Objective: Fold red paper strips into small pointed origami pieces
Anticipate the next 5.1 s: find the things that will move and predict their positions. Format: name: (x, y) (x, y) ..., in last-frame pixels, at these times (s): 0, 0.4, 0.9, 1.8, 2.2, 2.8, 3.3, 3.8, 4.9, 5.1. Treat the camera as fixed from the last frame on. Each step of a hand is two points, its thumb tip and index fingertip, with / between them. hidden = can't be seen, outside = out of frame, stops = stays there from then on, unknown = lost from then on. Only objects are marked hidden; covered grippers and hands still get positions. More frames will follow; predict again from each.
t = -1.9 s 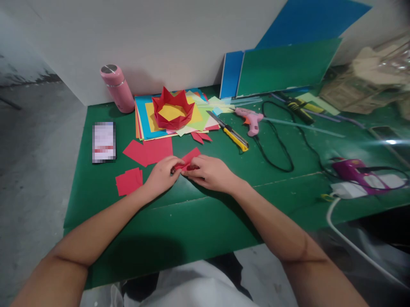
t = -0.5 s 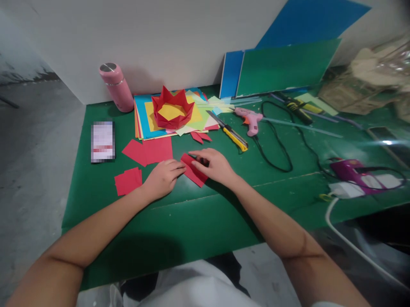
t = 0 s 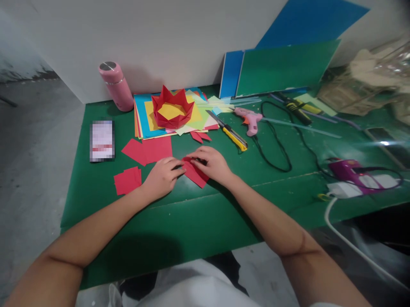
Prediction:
right hand: (191, 160)/(186, 157) (192, 160)/(185, 162) (192, 161)/(186, 163) (192, 161)/(186, 163) (193, 162)/(186, 164) (196, 161)/(186, 162) (198, 158)/(191, 158) (190, 163)/(189, 158) (192, 166)/(189, 166) (191, 166)/(188, 168)

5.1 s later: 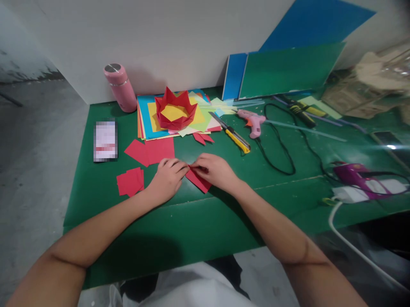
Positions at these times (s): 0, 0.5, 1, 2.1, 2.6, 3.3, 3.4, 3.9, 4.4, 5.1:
red paper strip with folded corners: (199, 178) (199, 178) (199, 178) (199, 179) (199, 179) (200, 178) (200, 178) (197, 168) (195, 168) (193, 166)
right hand: (193, 168)/(190, 169) (193, 170)/(189, 171) (192, 169)/(191, 171) (192, 170)/(192, 173) (193, 170)/(192, 173) (200, 172)/(198, 174) (202, 171)/(201, 174) (201, 164)/(191, 163) (205, 160)/(190, 158) (196, 180)/(193, 176)

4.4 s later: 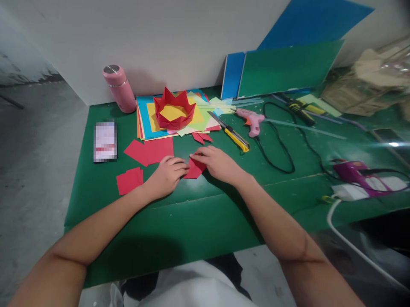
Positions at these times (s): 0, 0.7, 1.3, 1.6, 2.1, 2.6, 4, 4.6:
left hand: (182, 173)/(189, 174) (187, 174)/(190, 175) (189, 175)/(187, 176) (188, 173)/(186, 172) (188, 175)/(187, 178) (184, 180)/(182, 183) stops
right hand: (204, 160)/(189, 158) (195, 180)/(192, 176) (194, 174)/(192, 175) (190, 171)/(191, 172) (189, 170)/(194, 171) (189, 170)/(193, 171) (188, 171)/(193, 171) (195, 167)/(192, 169)

